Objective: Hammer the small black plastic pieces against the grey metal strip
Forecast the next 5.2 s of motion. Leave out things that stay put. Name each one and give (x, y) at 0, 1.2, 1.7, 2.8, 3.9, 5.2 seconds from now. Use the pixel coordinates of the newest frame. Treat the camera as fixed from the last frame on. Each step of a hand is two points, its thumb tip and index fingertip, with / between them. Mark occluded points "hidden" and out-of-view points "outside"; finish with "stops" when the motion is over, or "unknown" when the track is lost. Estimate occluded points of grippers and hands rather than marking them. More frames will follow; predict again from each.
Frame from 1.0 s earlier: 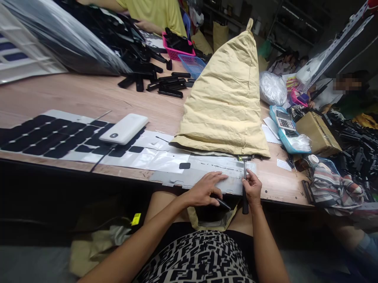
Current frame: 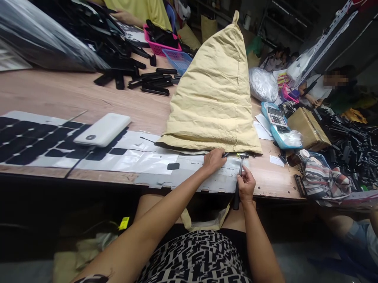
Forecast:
small black plastic piece: (224, 155) (223, 162) (220, 160) (213, 201) hidden hidden
left hand: (224, 158)/(224, 157) (222, 164)/(223, 161) (222, 164)/(223, 161) (212, 203)/(213, 199) (231, 151)/(230, 149) (225, 165)/(224, 159)
right hand: (238, 175)/(242, 166) (235, 179)/(234, 167) (231, 180)/(229, 169) (238, 176)/(240, 166) (242, 174)/(245, 165) (240, 174)/(243, 165)

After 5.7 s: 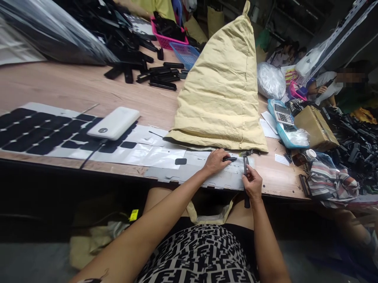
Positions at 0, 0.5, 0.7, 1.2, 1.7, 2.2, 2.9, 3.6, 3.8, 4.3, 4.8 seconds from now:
small black plastic piece: (247, 161) (247, 161) (247, 161) (247, 161) (247, 161) (247, 161) (235, 162) (230, 161) (230, 160) (228, 160) (233, 159)
left hand: (230, 161)/(230, 158) (230, 161)/(230, 159) (230, 161)/(230, 158) (229, 156)/(227, 161) (227, 161)/(226, 166) (227, 181)/(228, 180) (234, 165)/(235, 162) (231, 162)/(231, 161) (231, 162)/(231, 161) (231, 162)/(231, 160) (231, 158)/(231, 160)
right hand: (244, 175)/(246, 164) (241, 178)/(240, 167) (239, 179)/(237, 168) (242, 176)/(244, 166) (245, 175)/(248, 166) (247, 174)/(250, 165) (246, 174)/(249, 166) (241, 178)/(241, 168) (242, 179)/(241, 168) (240, 179)/(239, 169) (245, 175)/(246, 166)

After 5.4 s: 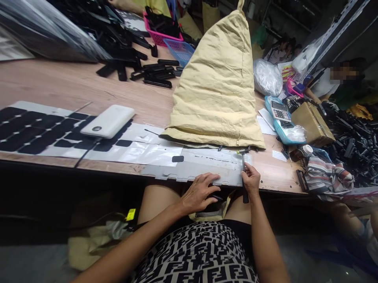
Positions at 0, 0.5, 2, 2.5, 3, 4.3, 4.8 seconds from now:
small black plastic piece: (220, 148) (221, 144) (226, 154) (223, 173) hidden hidden hidden
left hand: (217, 195)/(219, 190) (224, 147)/(220, 145) (228, 157)/(228, 155) (222, 176)/(223, 172) (214, 223)/(222, 208) unknown

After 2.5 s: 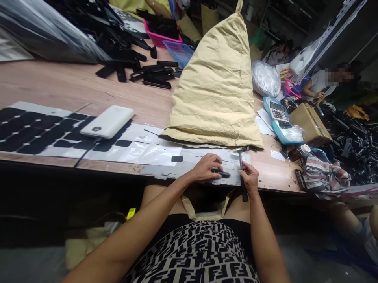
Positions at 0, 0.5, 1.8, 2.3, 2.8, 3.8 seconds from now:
left hand: (221, 175)/(222, 172) (213, 221)/(221, 207) unknown

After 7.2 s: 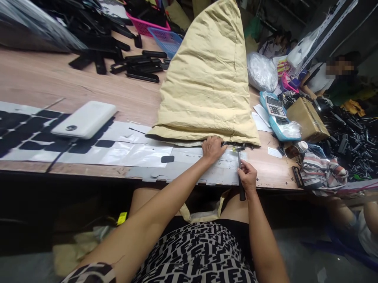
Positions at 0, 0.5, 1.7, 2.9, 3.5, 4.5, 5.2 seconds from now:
small black plastic piece: (224, 144) (220, 156) (221, 153) (202, 199) hidden hidden hidden
left hand: (226, 146)/(222, 145) (218, 158)/(218, 156) (218, 155)/(219, 154) (204, 202)/(204, 202) (208, 141)/(212, 139) (219, 157)/(218, 153) (219, 156)/(219, 153)
right hand: (238, 169)/(239, 160) (238, 169)/(238, 160) (236, 171)/(236, 161) (236, 170)/(237, 160) (236, 170)/(237, 160) (236, 170)/(237, 159) (232, 173)/(230, 163)

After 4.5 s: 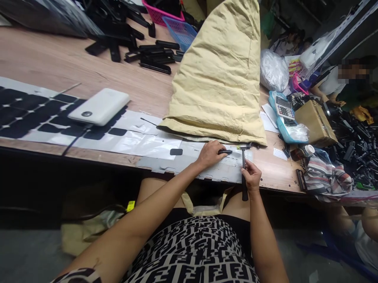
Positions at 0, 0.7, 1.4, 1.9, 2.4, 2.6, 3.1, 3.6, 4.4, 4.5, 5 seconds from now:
small black plastic piece: (225, 152) (224, 150) (226, 150) (227, 150) (222, 176) (215, 197) hidden hidden hidden hidden hidden
left hand: (225, 154)/(225, 151) (226, 154)/(225, 151) (226, 151)/(226, 150) (224, 147)/(221, 153) (219, 174)/(218, 181) (218, 200)/(216, 196) (232, 176)/(231, 175) (236, 136)/(241, 127) (226, 156)/(225, 154) (226, 157)/(226, 154) (228, 154)/(227, 152)

